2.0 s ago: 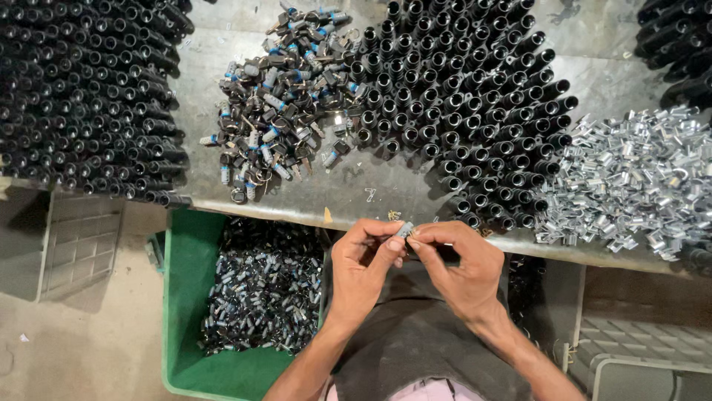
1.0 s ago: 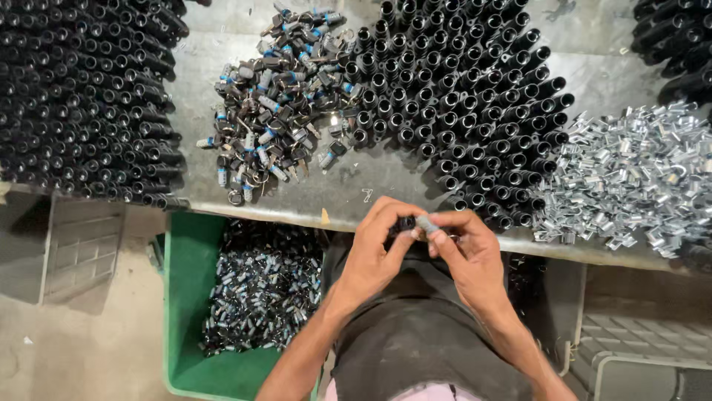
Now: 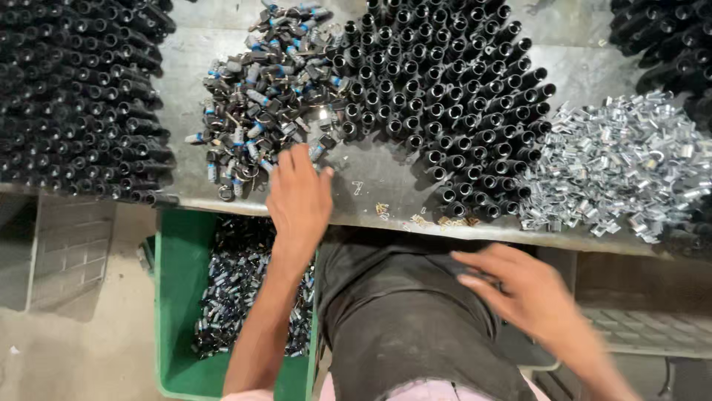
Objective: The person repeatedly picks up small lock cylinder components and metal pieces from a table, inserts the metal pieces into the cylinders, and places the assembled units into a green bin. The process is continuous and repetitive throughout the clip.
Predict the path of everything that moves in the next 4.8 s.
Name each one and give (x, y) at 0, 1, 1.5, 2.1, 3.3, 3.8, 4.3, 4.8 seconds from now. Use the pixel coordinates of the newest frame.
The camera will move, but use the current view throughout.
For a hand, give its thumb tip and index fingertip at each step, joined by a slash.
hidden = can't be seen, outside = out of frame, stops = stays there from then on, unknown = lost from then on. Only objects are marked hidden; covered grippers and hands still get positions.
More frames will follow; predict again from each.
lock cylinder with key: (319, 149) (382, 221) (351, 207) (379, 223) (418, 220) (424, 230) hidden hidden
black tubular lock housing: hidden hidden hidden hidden (360, 179) (409, 230) hidden hidden
left hand: (333, 170)/(314, 155) (370, 224)/(380, 214) (342, 212)/(353, 201) (371, 228)/(380, 219) (373, 174)/(365, 157) (395, 221)/(408, 206) (445, 312)/(455, 268) (334, 112)/(323, 111)
right hand: (466, 284)/(459, 253) (412, 229)/(413, 225) (403, 224)/(401, 193) (404, 226)/(396, 218) (416, 217)/(401, 215) (408, 231)/(413, 220) (511, 287)/(518, 245) (391, 238)/(401, 214)

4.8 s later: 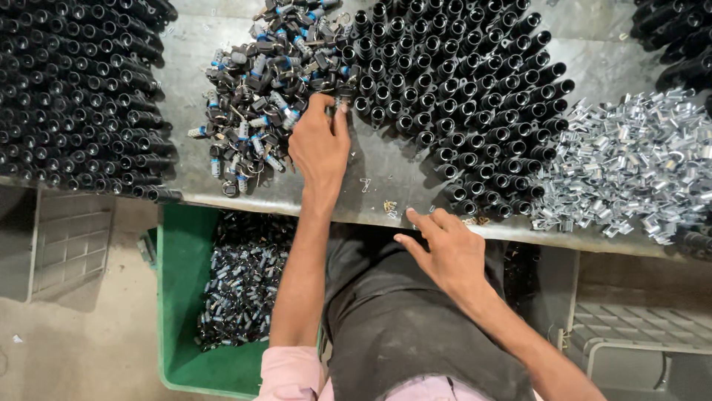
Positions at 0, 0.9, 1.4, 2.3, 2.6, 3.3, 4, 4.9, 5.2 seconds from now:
lock cylinder with key: (337, 105) (392, 213) (389, 221) (391, 218) (393, 217) (445, 237) (444, 232) (459, 233) (443, 234)
left hand: (344, 108)/(332, 106) (387, 220)/(394, 212) (384, 223)/(392, 217) (386, 223)/(393, 213) (386, 222)/(394, 212) (437, 245)/(437, 241) (437, 239)/(437, 233) (451, 234)/(435, 220) (422, 245)/(435, 222)
right hand: (401, 238)/(411, 213) (418, 219)/(414, 213) (414, 217)/(410, 205) (413, 214)/(409, 204) (412, 214)/(416, 208) (456, 245)/(463, 240) (460, 237)/(467, 232) (468, 246)/(458, 222) (455, 243)/(450, 231)

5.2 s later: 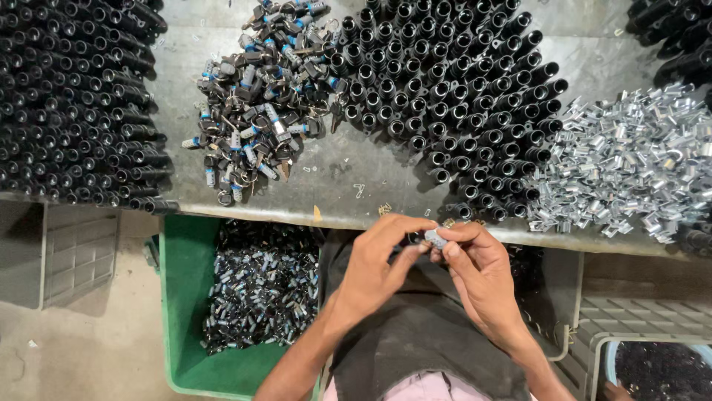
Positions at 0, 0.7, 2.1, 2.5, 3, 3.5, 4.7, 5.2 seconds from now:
lock cylinder with key: (436, 239) (459, 243) hidden hidden hidden hidden hidden hidden
black tubular lock housing: (414, 237) (448, 241) hidden hidden hidden hidden hidden hidden
lock cylinder with key: (301, 128) (301, 128) (414, 233) (435, 234) (445, 238) (523, 231) hidden hidden
left hand: (415, 251)/(427, 229) (429, 265)/(443, 218) (405, 243)/(411, 230) (427, 244)/(433, 232) (435, 249)/(438, 233) (439, 190)/(437, 183) (461, 320)/(470, 273) (301, 128)/(273, 111)
right hand: (448, 249)/(443, 237) (445, 259)/(461, 245) (431, 240)/(437, 232) (453, 246)/(463, 239) (465, 251)/(478, 244) (538, 237)/(505, 228) (535, 293)/(533, 259) (417, 245)/(420, 220)

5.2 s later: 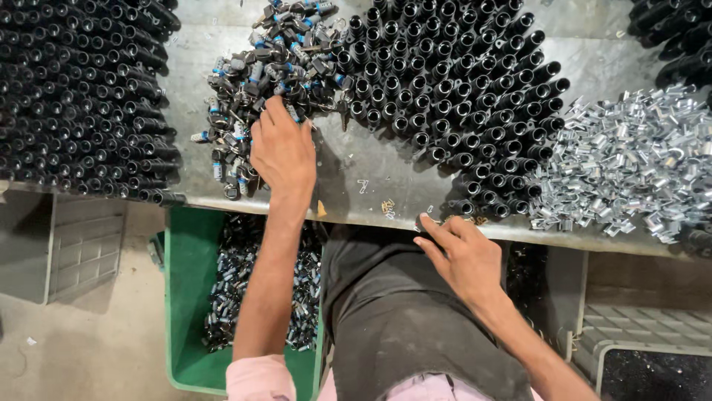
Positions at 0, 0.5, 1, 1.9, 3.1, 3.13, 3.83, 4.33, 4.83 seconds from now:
lock cylinder with key: (291, 114) (297, 147) (359, 242) (391, 191) hidden hidden hidden hidden hidden
left hand: (308, 125)/(281, 107) (289, 141)/(300, 133) (362, 210)/(367, 233) (388, 190)/(407, 190) outside outside outside (305, 0)/outside (294, 19)/(289, 17)
right hand: (420, 241)/(423, 217) (421, 226)/(417, 214) (415, 222)/(410, 212) (417, 246)/(417, 240) (456, 272)/(454, 271) (457, 273)/(455, 272) (433, 282)/(432, 280) (427, 280)/(423, 276) (430, 271)/(426, 267)

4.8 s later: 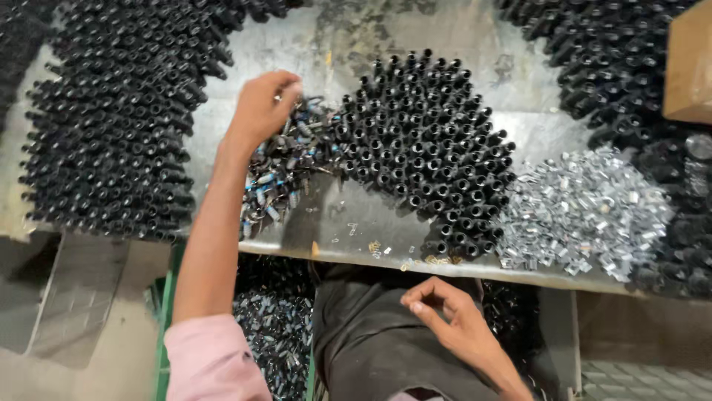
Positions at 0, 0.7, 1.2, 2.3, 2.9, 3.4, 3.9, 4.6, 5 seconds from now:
pile of keyed lock cylinders: (284, 158) (270, 159) (271, 177) (297, 178) stops
lock cylinder with key: hidden hidden hidden (408, 261) (508, 302) (438, 270) (438, 275) hidden hidden
black tubular lock housing: hidden hidden hidden hidden (420, 266) (413, 262) (421, 271) (420, 288) (531, 335)
left hand: (299, 101)/(296, 99) (263, 190)/(222, 181) (238, 193)/(233, 171) (399, 262)/(407, 261) (438, 271)/(432, 258) (425, 269)/(426, 250) (413, 269)/(427, 255) (391, 289)/(399, 251) (326, 210)/(324, 189)
right hand: (412, 307)/(409, 304) (278, 105)/(278, 104) (286, 186)/(282, 178) (419, 265)/(426, 259) (507, 301)/(490, 293) (445, 281)/(441, 264) (431, 285)/(434, 273) (429, 279)/(425, 276) (512, 300)/(514, 319)

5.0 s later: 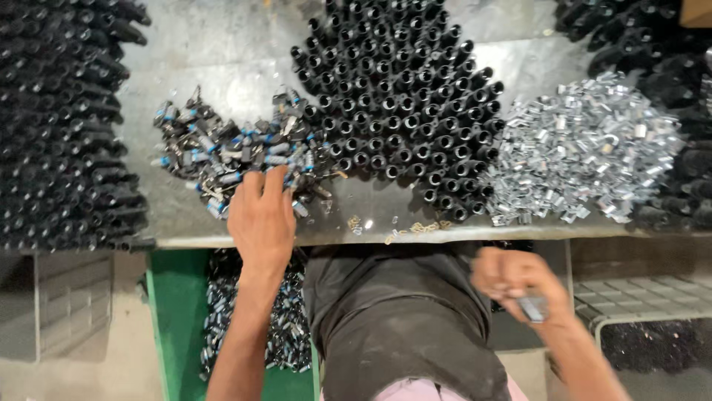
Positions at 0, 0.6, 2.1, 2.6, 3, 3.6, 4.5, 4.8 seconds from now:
black tubular lock housing: (531, 305) (414, 267) hidden hidden hidden hidden hidden hidden
lock cylinder with key: hidden hidden hidden (409, 241) (423, 244) (452, 239) (435, 249) hidden
black tubular lock housing: hidden hidden hidden hidden hidden (424, 231) (422, 250) (500, 288)
left hand: (291, 191)/(284, 168) (412, 254)/(418, 263) (321, 213)/(334, 213) (401, 246)/(410, 239) (418, 254)/(423, 244) (427, 237)/(422, 220) (419, 266)/(429, 231) (351, 204)/(353, 203)
right hand: (508, 269)/(511, 288) (433, 276)/(435, 264) (466, 242)/(464, 231) (433, 240)/(427, 225) (440, 250)/(444, 239) (466, 251)/(450, 235) (427, 258)/(436, 246) (508, 281)/(502, 257)

